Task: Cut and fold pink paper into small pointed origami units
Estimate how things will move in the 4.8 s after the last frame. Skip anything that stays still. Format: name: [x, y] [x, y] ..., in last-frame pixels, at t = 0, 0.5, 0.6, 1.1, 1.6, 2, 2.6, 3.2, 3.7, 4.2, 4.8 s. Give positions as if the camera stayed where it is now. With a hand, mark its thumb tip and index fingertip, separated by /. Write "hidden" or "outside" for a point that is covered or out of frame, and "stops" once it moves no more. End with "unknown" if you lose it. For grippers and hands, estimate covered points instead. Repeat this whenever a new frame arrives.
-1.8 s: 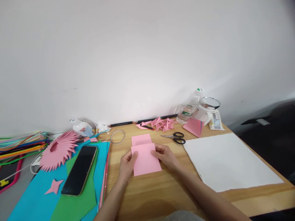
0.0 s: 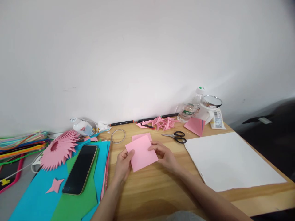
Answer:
pink square paper sheet: [142, 153] [143, 153] [143, 153] [143, 155] [146, 152] [147, 156] [148, 156] [148, 157] [148, 156] [148, 156] [155, 164]
left hand: [136, 151]/[136, 147] [136, 151]/[137, 148] [136, 151]/[137, 147] [139, 153]/[140, 149] [142, 155]/[144, 149] [144, 155]/[146, 156] [141, 153]/[144, 154] [142, 153]/[144, 155] [141, 153]/[144, 154] [142, 153]/[143, 155] [145, 163]/[145, 162]
right hand: [149, 159]/[148, 151] [155, 147]/[152, 145] [155, 148]/[152, 146] [150, 161]/[147, 156] [153, 150]/[155, 149] [151, 154]/[151, 148] [150, 155]/[151, 151] [150, 154]/[151, 152] [150, 153]/[151, 149] [151, 153]/[151, 150] [164, 157]/[164, 156]

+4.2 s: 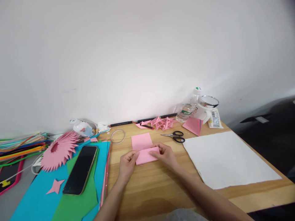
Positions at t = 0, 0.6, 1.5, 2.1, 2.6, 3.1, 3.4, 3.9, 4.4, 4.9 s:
pink square paper sheet: [147, 155] [154, 163] [165, 182] [158, 175] [156, 172] [155, 171] [154, 171] [153, 172] [155, 171] [157, 172]
left hand: [141, 152]/[143, 154] [144, 162]/[145, 161] [151, 181]/[152, 178] [150, 172]/[147, 174] [146, 168]/[144, 173] [145, 169]/[146, 171] [148, 169]/[151, 173] [151, 173]/[151, 174] [151, 175]/[153, 171] [157, 179]/[154, 172]
right hand: [150, 152]/[151, 150] [163, 156]/[163, 156] [176, 177]/[176, 170] [167, 167]/[168, 165] [163, 164]/[164, 166] [164, 166]/[162, 167] [162, 166]/[158, 168] [160, 175]/[159, 180] [165, 176]/[163, 178] [171, 174]/[170, 176]

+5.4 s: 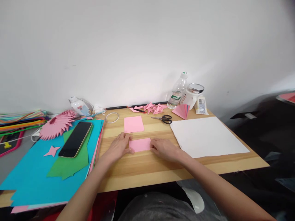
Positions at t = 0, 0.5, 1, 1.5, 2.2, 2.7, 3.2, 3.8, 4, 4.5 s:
pink square paper sheet: [140, 145] [141, 147] [138, 129] [132, 127] [130, 127] [128, 125] [123, 123] [127, 125] stops
black-handled scissors: [163, 119] [163, 119] [163, 119] [163, 119] [158, 121] [149, 121] [142, 135] stops
left hand: [132, 150]/[132, 142] [131, 153]/[136, 142] [137, 126]/[136, 126] [138, 126]/[137, 126] [136, 128]/[136, 130] [136, 128]/[135, 129] [132, 126]/[131, 128] [135, 128]/[135, 130] stops
right hand: [154, 147]/[153, 150] [150, 151]/[148, 144] [139, 132]/[144, 132] [150, 122]/[149, 125] [160, 124]/[159, 124] [149, 126]/[147, 117] [141, 143]/[137, 139] [140, 140]/[138, 140] [140, 140]/[138, 140] [140, 141]/[141, 141]

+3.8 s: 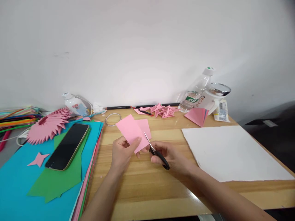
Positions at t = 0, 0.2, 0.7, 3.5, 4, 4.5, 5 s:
pink square paper sheet: [132, 133] [133, 133] [133, 133] [148, 137] [149, 137] [149, 136] [146, 137]
black-handled scissors: [154, 151] [155, 151] [154, 151] [165, 137] stops
right hand: [152, 160]/[146, 155] [151, 160]/[146, 156] [149, 159]/[149, 157] [155, 142]/[158, 136] [156, 142]/[159, 135] [155, 142]/[159, 135] [153, 142]/[156, 134]

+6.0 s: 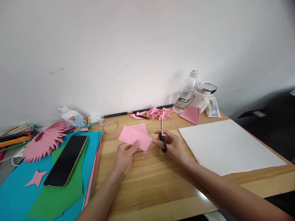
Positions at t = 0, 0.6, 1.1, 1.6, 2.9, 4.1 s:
pink square paper sheet: [136, 138] [138, 139] [136, 143] [133, 142] [134, 145] [136, 145]
black-handled scissors: [162, 136] [163, 138] [161, 141] [153, 152] [154, 155] [155, 152]
left hand: [143, 142]/[144, 143] [139, 138]/[143, 142] [143, 142]/[143, 145] [138, 141]/[138, 150] [140, 145]/[137, 155] [142, 145]/[139, 153]
right hand: [154, 142]/[156, 135] [154, 144]/[155, 136] [152, 148]/[153, 140] [150, 167]/[149, 161] [149, 168]/[151, 163] [149, 161]/[150, 158]

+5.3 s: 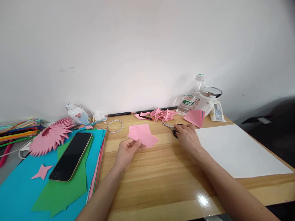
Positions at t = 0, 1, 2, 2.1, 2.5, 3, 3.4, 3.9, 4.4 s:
pink square paper sheet: [142, 136] [156, 147] [152, 147] [150, 147] [151, 149] [154, 148] [154, 149] [155, 160] [155, 160]
left hand: [144, 141]/[145, 140] [145, 141]/[144, 146] [153, 148]/[150, 143] [151, 148]/[150, 140] [150, 147]/[149, 144] [149, 148]/[151, 145] [151, 152]/[156, 145] [156, 154]/[157, 151] [157, 153]/[157, 150]
right hand: [179, 132]/[174, 128] [164, 138]/[161, 147] [155, 157]/[154, 149] [154, 155]/[154, 148] [154, 148]/[152, 148] [158, 142]/[159, 144] [161, 135]/[155, 139] [155, 150]/[154, 144] [155, 150]/[153, 145]

